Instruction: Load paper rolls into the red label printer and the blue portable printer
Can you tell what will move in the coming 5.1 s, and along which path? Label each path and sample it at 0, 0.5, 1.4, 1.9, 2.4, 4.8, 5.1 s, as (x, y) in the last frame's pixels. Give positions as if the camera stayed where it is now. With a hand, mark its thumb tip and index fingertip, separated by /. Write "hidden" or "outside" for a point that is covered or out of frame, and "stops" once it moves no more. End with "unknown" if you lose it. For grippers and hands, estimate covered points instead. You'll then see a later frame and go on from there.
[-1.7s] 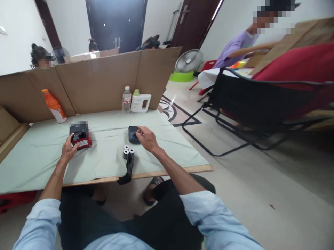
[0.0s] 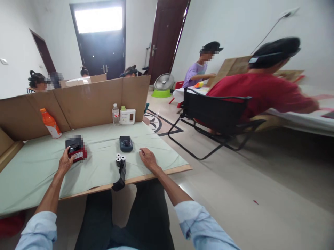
left hand: (75, 155)/(70, 147) (74, 156)/(69, 148) (75, 158)/(71, 149) (76, 159)/(72, 150) (75, 156)/(70, 149) (83, 179)/(82, 174) (115, 153)/(115, 147)
right hand: (141, 152)/(138, 151) (140, 154)/(138, 152) (109, 148)/(108, 141) (82, 158)/(81, 151) (80, 157)/(80, 148) (153, 161)/(154, 154) (131, 146)/(132, 142)

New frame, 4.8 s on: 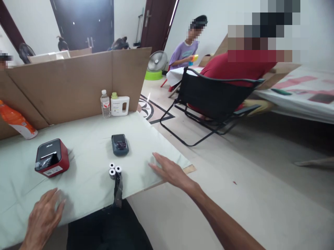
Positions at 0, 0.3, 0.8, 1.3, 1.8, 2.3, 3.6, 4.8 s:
blue portable printer: (120, 144) (120, 144) (106, 145) (88, 152) (89, 155) stops
left hand: (63, 201)/(62, 191) (104, 158)/(103, 149) (105, 158)/(104, 147) (87, 164)/(82, 153) (89, 164)/(82, 151) (85, 164)/(84, 154) (77, 156)/(70, 147) (79, 155)/(82, 152)
right hand: (150, 165)/(151, 155) (123, 149)/(124, 141) (109, 150)/(109, 145) (93, 156)/(92, 152) (95, 160)/(92, 152) (96, 164)/(92, 151) stops

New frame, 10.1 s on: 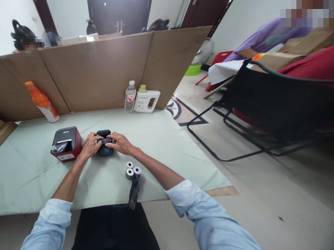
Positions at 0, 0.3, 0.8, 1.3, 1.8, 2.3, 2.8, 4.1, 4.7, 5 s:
thin black paper roll: (105, 141) (104, 139) (109, 134) (109, 137) (131, 143) (144, 160) (142, 165) (144, 167) stops
left hand: (101, 141)/(104, 138) (102, 140)/(104, 139) (104, 136)/(106, 134) (102, 139)/(104, 139) (127, 143)/(130, 145) (142, 160)/(149, 160) (145, 167)/(153, 164) (102, 125)/(99, 127) (125, 163)/(136, 165) (125, 166)/(136, 165)
right hand: (106, 145)/(104, 140) (108, 138)/(104, 137) (118, 133)/(115, 135) (117, 141)/(115, 141) (139, 143)/(137, 145) (157, 172)/(155, 176) (149, 184)/(149, 182) (134, 149)/(131, 148) (141, 158)/(136, 159) (140, 158)/(136, 159)

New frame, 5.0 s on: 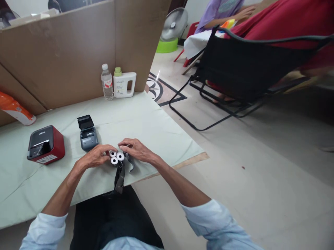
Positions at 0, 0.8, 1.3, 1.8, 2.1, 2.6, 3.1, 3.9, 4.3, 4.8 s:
blue portable printer: (88, 137) (88, 137) (88, 137) (88, 137) (88, 137) (88, 137) (88, 137) (82, 140) (82, 143) (84, 143)
white paper roll: (112, 154) (99, 141) (83, 130) (83, 133) (84, 134) (81, 134) (82, 136) hidden hidden hidden
left hand: (108, 158)/(118, 155) (102, 145)/(101, 139) (81, 132)/(83, 130) (83, 135)/(86, 131) (82, 136)/(86, 132) (84, 134)/(85, 132) (84, 137)/(87, 134) (79, 129)/(78, 122) (81, 138)/(84, 134) (86, 153)/(85, 139)
right hand: (121, 147)/(117, 149) (105, 142)/(103, 141) (88, 127)/(85, 130) (87, 135)/(85, 136) (86, 135)/(85, 136) (84, 133)/(83, 134) (85, 136)/(85, 138) (84, 144)/(88, 145) (86, 146)/(88, 147) (96, 148)/(91, 134)

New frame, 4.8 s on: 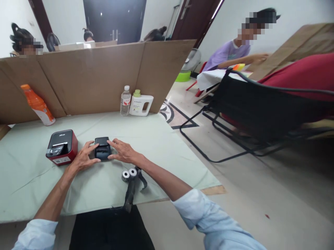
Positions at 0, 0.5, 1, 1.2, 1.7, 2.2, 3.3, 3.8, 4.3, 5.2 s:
blue portable printer: (102, 149) (103, 148) (103, 148) (105, 146) (133, 143) (132, 144) (132, 144) (132, 144) (129, 143) (131, 145)
left hand: (99, 160)/(100, 145) (100, 159)/(99, 146) (98, 158)/(98, 140) (101, 157)/(101, 139) (128, 154)/(128, 136) (119, 165)/(127, 156) (117, 178)/(123, 169) (109, 181)/(115, 167) (42, 167)/(37, 160) (53, 164)/(47, 152)
right hand: (109, 157)/(106, 142) (109, 157)/(105, 143) (108, 156)/(107, 147) (111, 155)/(110, 143) (138, 152)/(134, 139) (143, 160)/(137, 158) (130, 171)/(126, 168) (131, 168)/(127, 164) (125, 155)/(124, 134) (131, 153)/(126, 136)

